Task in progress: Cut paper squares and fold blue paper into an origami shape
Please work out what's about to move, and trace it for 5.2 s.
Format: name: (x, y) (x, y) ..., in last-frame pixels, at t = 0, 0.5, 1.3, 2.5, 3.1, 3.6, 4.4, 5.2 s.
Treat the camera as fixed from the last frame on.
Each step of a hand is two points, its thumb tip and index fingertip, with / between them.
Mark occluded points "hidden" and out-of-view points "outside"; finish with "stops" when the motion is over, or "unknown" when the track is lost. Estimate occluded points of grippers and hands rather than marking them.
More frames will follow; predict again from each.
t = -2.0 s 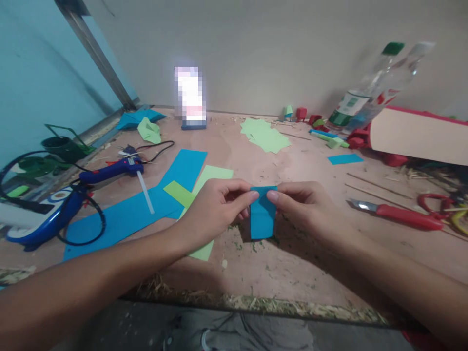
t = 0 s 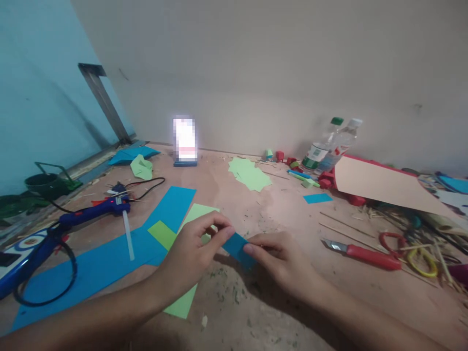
blue paper square for origami: (239, 250) (246, 219) (248, 254) (231, 247) (231, 239) (231, 240) (231, 239) (231, 244)
small light green origami box: (308, 183) (308, 183) (308, 183) (264, 214) (244, 241) (242, 245) (241, 242) (267, 206)
left hand: (236, 224)/(233, 235) (201, 193)/(202, 189) (245, 268)/(254, 236) (241, 255)/(240, 231) (231, 246)/(233, 251) (236, 255)/(231, 260) (229, 250)/(229, 259) (231, 250)/(236, 238)
right hand: (244, 245)/(245, 266) (254, 220)/(261, 243) (289, 188)/(287, 194) (263, 206)/(255, 206) (244, 227)/(238, 237) (241, 233)/(237, 244) (235, 250)/(231, 235) (269, 205)/(268, 200)

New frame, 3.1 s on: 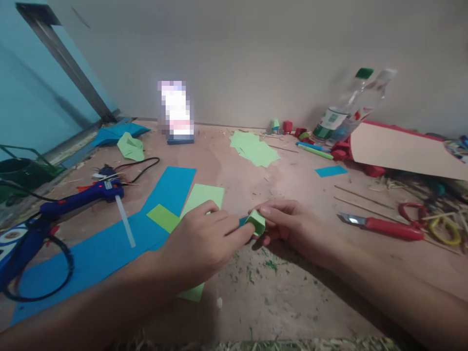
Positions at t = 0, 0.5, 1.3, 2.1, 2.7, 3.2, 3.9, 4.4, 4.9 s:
blue paper square for origami: (243, 221) (241, 222) (241, 221) (240, 226) (249, 237) (249, 228) (240, 216) (241, 236) (240, 232)
small light green origami box: (256, 222) (254, 227) (252, 224) (277, 183) (280, 171) stops
left hand: (244, 229)/(246, 234) (249, 238)/(242, 243) (241, 233)/(240, 242) (242, 232)/(246, 219) (245, 221)/(252, 220) (245, 214)/(246, 206) (233, 204)/(237, 190) (238, 224)/(240, 231) (245, 247)/(238, 230)
right hand: (257, 208)/(250, 219) (254, 215)/(249, 227) (248, 234)/(240, 216) (281, 181)/(278, 176) (254, 230)/(245, 215) (251, 223)/(254, 227) (266, 218)/(256, 227) (257, 232)/(245, 239) (258, 237)/(247, 242)

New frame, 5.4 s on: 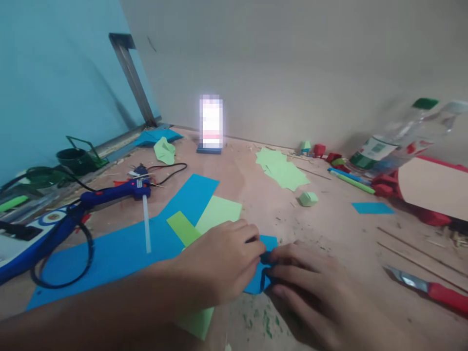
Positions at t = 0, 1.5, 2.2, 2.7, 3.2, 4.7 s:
blue paper square for origami: (260, 264) (257, 245) (258, 253) (259, 251) (259, 252) (266, 254)
left hand: (258, 260)/(261, 261) (256, 270)/(261, 235) (258, 283)/(265, 244) (260, 284)/(264, 237) (261, 284)/(263, 239) (224, 122)/(213, 96)
right hand: (279, 288)/(265, 291) (275, 283)/(262, 275) (277, 280)/(262, 272) unknown

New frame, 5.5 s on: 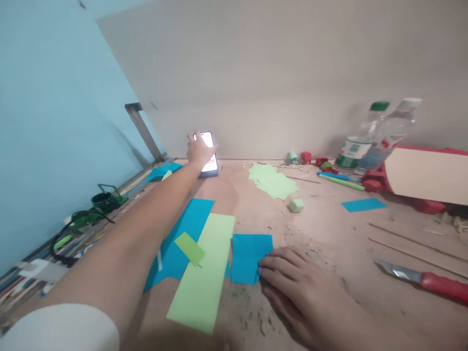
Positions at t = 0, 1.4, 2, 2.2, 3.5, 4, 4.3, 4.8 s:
blue paper square for origami: (252, 257) (246, 252) (246, 254) (246, 253) (247, 248) (246, 250) (248, 252) (250, 258)
left hand: (216, 146)/(201, 131) (241, 291)/(249, 276) (246, 323)/(253, 279) (246, 322)/(253, 279) (246, 312)/(255, 281) (246, 313)/(253, 277) (246, 327)/(255, 280) (234, 294)/(246, 282)
right hand: (265, 284)/(257, 286) (260, 283)/(249, 268) (263, 283)/(251, 271) (262, 281)/(251, 272) (262, 287)/(252, 277) (269, 272)/(257, 271) (278, 262)/(263, 255) (275, 270)/(261, 271)

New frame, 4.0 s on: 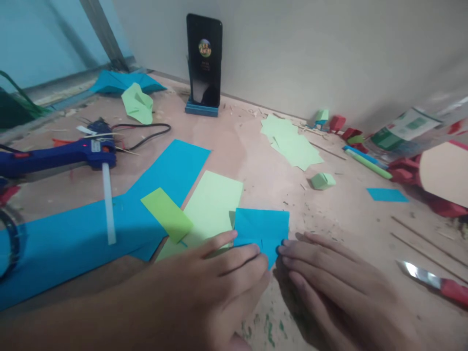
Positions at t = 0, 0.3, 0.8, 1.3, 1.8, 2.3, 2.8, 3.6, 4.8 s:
blue paper square for origami: (261, 234) (264, 237) (269, 248) (268, 251) (263, 247) (260, 244) (260, 243) (260, 243) (267, 246)
left hand: (263, 335)/(270, 274) (256, 344)/(274, 279) (244, 301)/(259, 280) (248, 310)/(260, 284) (246, 328)/(266, 286) (248, 345)/(272, 290) outside/(272, 288) outside/(272, 291) outside/(274, 291)
right hand: (298, 274)/(281, 269) (311, 261)/(291, 248) (309, 273)/(287, 271) (307, 280)/(294, 285) (304, 287)/(280, 282) (291, 288)/(271, 272) (289, 290)/(272, 273) (292, 293)/(272, 279) (314, 250)/(286, 233)

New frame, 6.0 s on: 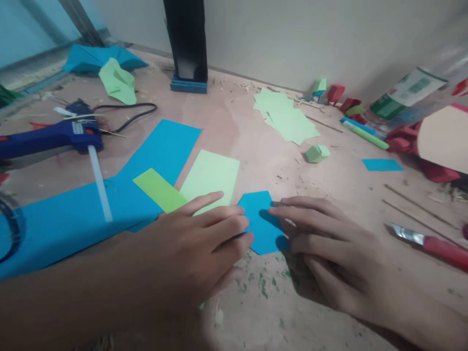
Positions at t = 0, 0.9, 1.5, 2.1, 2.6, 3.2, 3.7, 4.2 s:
left hand: (242, 259)/(255, 246) (238, 257)/(253, 245) (237, 255)/(253, 245) (245, 264)/(262, 246) (250, 270)/(263, 247) (254, 290)/(258, 255) (253, 285)/(260, 255) (258, 284)/(261, 255)
right hand: (307, 246)/(291, 261) (307, 247)/(283, 254) (301, 249)/(273, 247) (304, 258)/(281, 250) (294, 257)/(277, 253) (287, 257)/(279, 254) (294, 266)/(283, 268) (283, 266)/(267, 250)

